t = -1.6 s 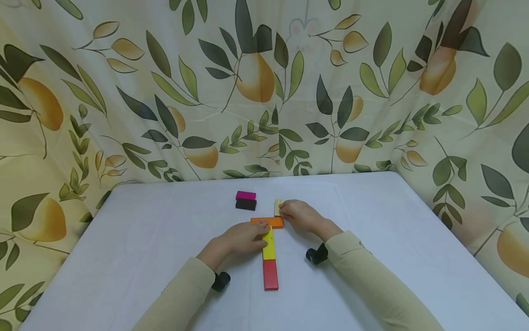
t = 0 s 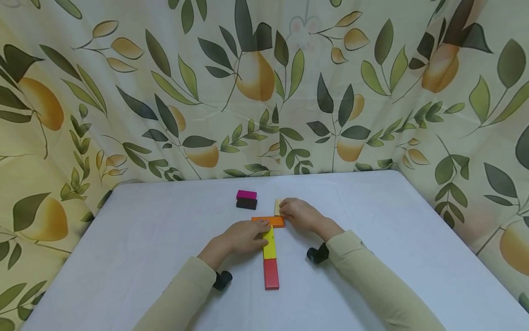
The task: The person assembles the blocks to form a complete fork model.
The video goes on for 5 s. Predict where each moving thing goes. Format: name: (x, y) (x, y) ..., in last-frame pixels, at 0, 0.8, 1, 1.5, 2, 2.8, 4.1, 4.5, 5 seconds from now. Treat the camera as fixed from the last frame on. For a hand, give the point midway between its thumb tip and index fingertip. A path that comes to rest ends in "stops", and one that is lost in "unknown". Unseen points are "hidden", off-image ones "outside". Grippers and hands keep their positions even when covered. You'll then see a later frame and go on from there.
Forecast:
dark brown block: (246, 204) (246, 204) (246, 204) (246, 204) (246, 204) (249, 203) (253, 203) (255, 204) (258, 204)
left hand: (279, 236) (280, 232) (280, 232) (277, 225) (269, 213) (259, 206) (260, 214) (262, 213) (265, 212)
right hand: (291, 215) (294, 214) (294, 214) (295, 212) (292, 220) (278, 234) (274, 238) stops

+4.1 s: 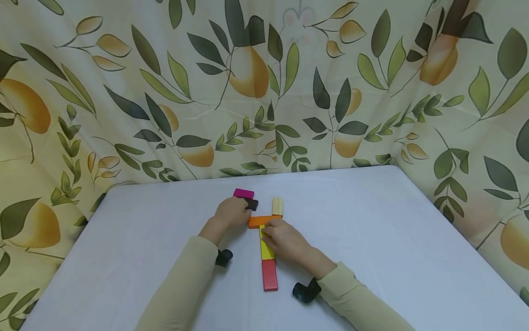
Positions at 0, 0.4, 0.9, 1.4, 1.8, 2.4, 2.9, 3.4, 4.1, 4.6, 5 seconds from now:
dark brown block: (250, 203) (252, 204) (255, 204) (257, 202) (258, 202) (259, 202) (260, 203) stops
left hand: (257, 214) (260, 212) (262, 211) (264, 209) (263, 201) (267, 206) (268, 207) (268, 204) stops

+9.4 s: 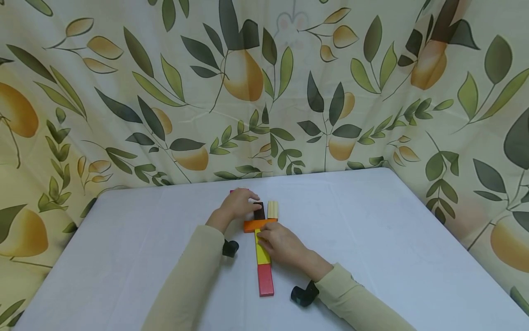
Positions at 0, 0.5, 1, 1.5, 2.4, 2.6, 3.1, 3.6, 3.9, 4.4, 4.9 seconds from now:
magenta block: (240, 193) (241, 195) (241, 194) (241, 197) (242, 200) (242, 200) (242, 203) (242, 206) stops
left hand: (270, 204) (258, 198) (254, 198) (253, 201) (253, 204) (253, 205) (252, 208) stops

